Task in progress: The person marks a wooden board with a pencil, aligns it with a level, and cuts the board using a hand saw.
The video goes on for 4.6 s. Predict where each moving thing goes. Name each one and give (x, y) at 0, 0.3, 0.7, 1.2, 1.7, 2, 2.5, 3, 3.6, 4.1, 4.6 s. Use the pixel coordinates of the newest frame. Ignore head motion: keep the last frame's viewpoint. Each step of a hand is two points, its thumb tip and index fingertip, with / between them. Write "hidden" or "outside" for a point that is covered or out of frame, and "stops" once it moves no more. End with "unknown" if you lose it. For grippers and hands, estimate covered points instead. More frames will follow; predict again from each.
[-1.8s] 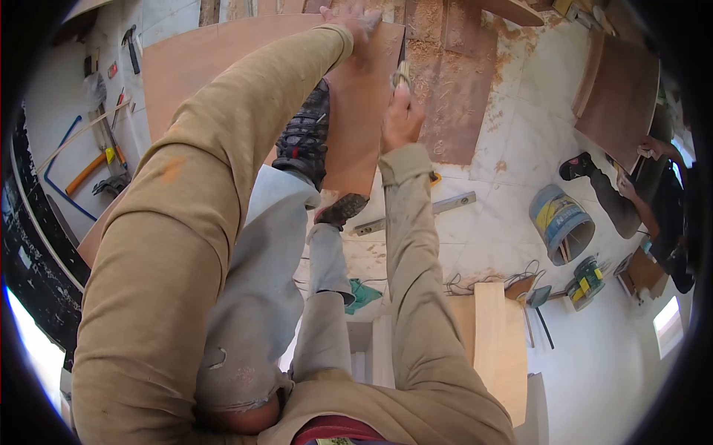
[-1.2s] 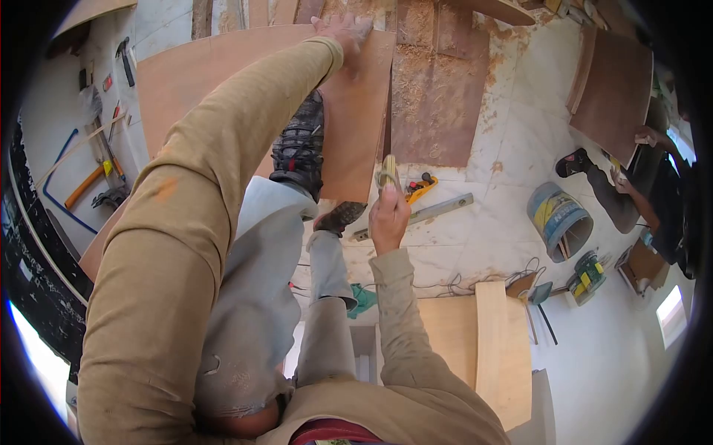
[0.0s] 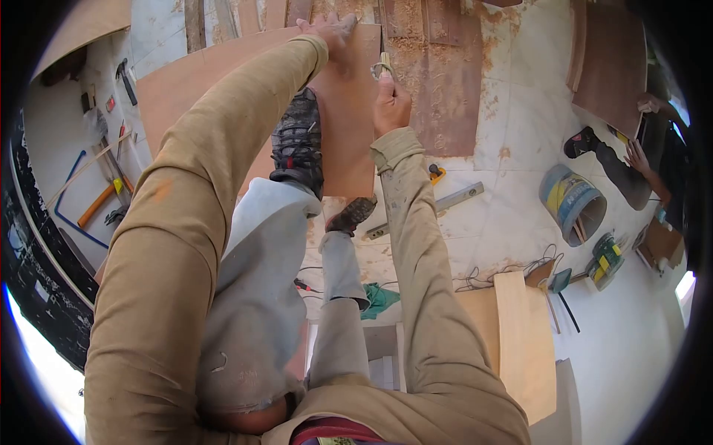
hand saw with pale yellow handle: (384, 60) (385, 88) (386, 56) (384, 52) (384, 49) (389, 158) (385, 148) (386, 126) (385, 56) (384, 49) (387, 175)
left hand: (342, 73)/(349, 23) (328, 81)/(343, 20) (326, 92)/(345, 22) (330, 91)/(341, 22) (337, 67)/(340, 35) stops
right hand: (385, 78)/(381, 75) (382, 118)/(379, 112) (384, 78)/(378, 78) (384, 84)/(377, 87) (384, 75)/(376, 85) (391, 163)/(381, 159) (389, 159)/(379, 151) (386, 144)/(376, 147) (384, 84)/(378, 86) (387, 71)/(378, 78) (388, 191)/(381, 180)

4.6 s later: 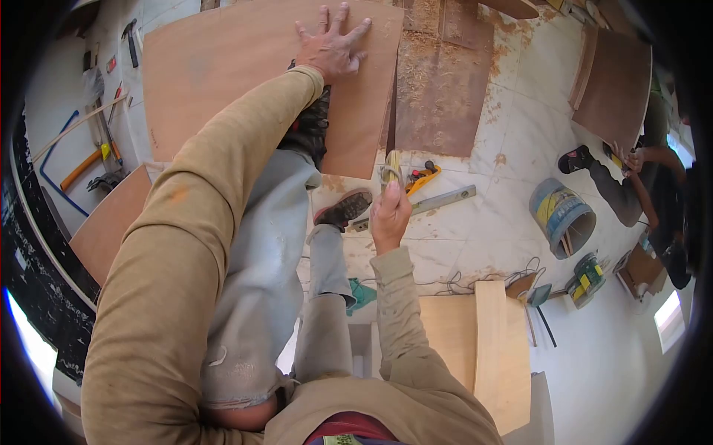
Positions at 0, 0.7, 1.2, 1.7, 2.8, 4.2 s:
hand saw with pale yellow handle: (393, 155) (403, 67) (405, 58) (410, 78) (436, 128) (398, 103)
right hand: (393, 171)/(385, 160) (400, 97)/(389, 100) (401, 87)/(389, 92) (415, 97)/(402, 111) (435, 151)/(414, 157) (402, 122)/(385, 129)

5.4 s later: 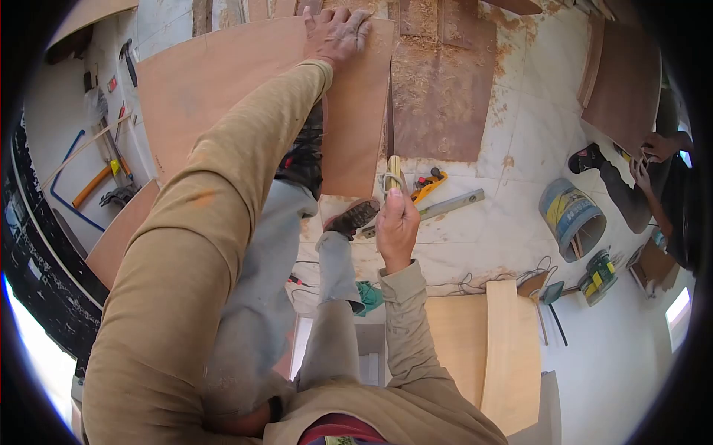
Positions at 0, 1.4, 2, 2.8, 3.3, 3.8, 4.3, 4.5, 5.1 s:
hand saw with pale yellow handle: (394, 159) (391, 141) (391, 147) (395, 56) (393, 68) (396, 53) (395, 54) (388, 166) (391, 119)
right hand: (394, 173)/(383, 166) (391, 159)/(387, 148) (390, 161)/(388, 149) (394, 84)/(383, 95) (392, 99)/(381, 104) (393, 75)/(384, 79) (392, 86)/(382, 89) (394, 173)/(380, 166) (392, 136)/(383, 132)

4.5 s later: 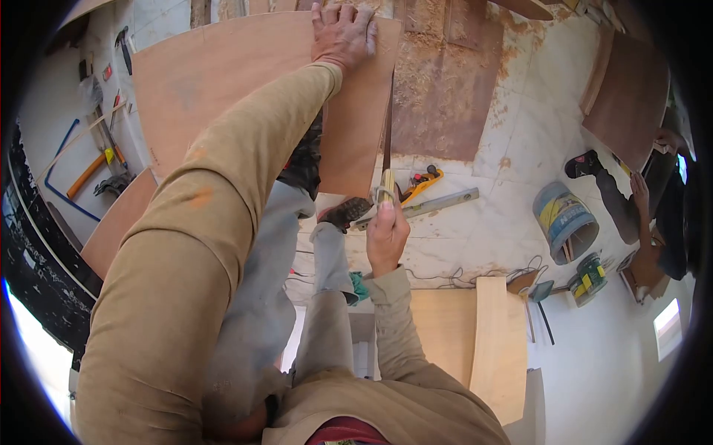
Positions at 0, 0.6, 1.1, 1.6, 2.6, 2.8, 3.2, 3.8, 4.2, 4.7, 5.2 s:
hand saw with pale yellow handle: (387, 171) (391, 124) (395, 101) (396, 85) (387, 183) (398, 78) (391, 143) (396, 83) (392, 84) (388, 168) (396, 69)
right hand: (392, 179)/(378, 171) (392, 142)/(382, 136) (395, 127)/(384, 130) (393, 111)/(383, 113) (389, 197)/(387, 178) (394, 113)/(382, 119) (390, 163)/(383, 151) (390, 112)/(382, 124) (386, 107)/(398, 89) (384, 189)/(395, 166) (391, 87)/(401, 75)

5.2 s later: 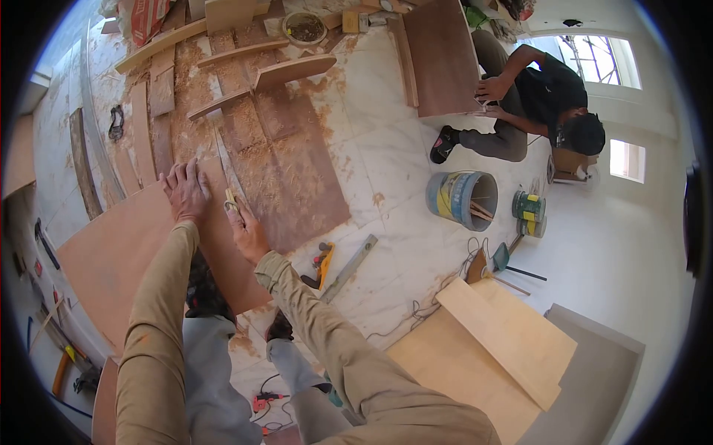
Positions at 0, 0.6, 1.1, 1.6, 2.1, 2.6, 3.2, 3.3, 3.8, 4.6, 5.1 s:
hand saw with pale yellow handle: (230, 194) (229, 188) (233, 200) (230, 192) (229, 190) (235, 202) (270, 215) (263, 225) (255, 253) (274, 283) (269, 278)
left hand: (200, 174)/(192, 160) (199, 173)/(192, 158) (201, 172)/(192, 157) (201, 172)/(192, 157) (202, 174)/(193, 159) (202, 171)/(192, 156) (201, 174)/(193, 159) (202, 172)/(193, 157) (208, 185)/(190, 160) (209, 192)/(189, 168) (210, 191)/(191, 166)
right hand: (232, 209)/(236, 195) (235, 211)/(237, 198) (241, 226)/(241, 225) (237, 214)/(236, 216) (238, 215)/(237, 223) (242, 228)/(242, 226) (275, 236)/(268, 246) (274, 245)/(269, 257) (265, 274)/(261, 261) (277, 290)/(270, 289) (276, 289)/(269, 278)

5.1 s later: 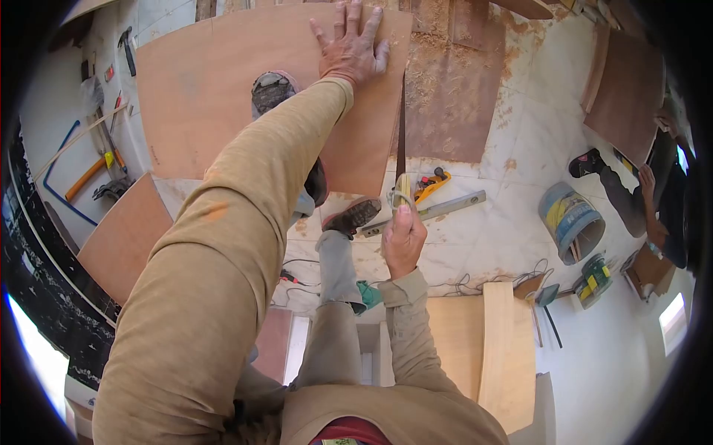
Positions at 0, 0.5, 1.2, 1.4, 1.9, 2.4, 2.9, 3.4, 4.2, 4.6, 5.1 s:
hand saw with pale yellow handle: (402, 177) (405, 156) (410, 81) (405, 166) (405, 146) (406, 115) (404, 140) (401, 172) (405, 117) (410, 63) (406, 123)
right hand: (405, 193)/(400, 175) (406, 170)/(394, 160) (405, 112)/(396, 111) (407, 176)/(399, 163) (407, 158)/(395, 154) (405, 146)/(401, 134) (407, 163)/(400, 148) (407, 178)/(394, 168) (405, 147)/(396, 137) (407, 82)/(396, 83) (405, 144)/(399, 134)

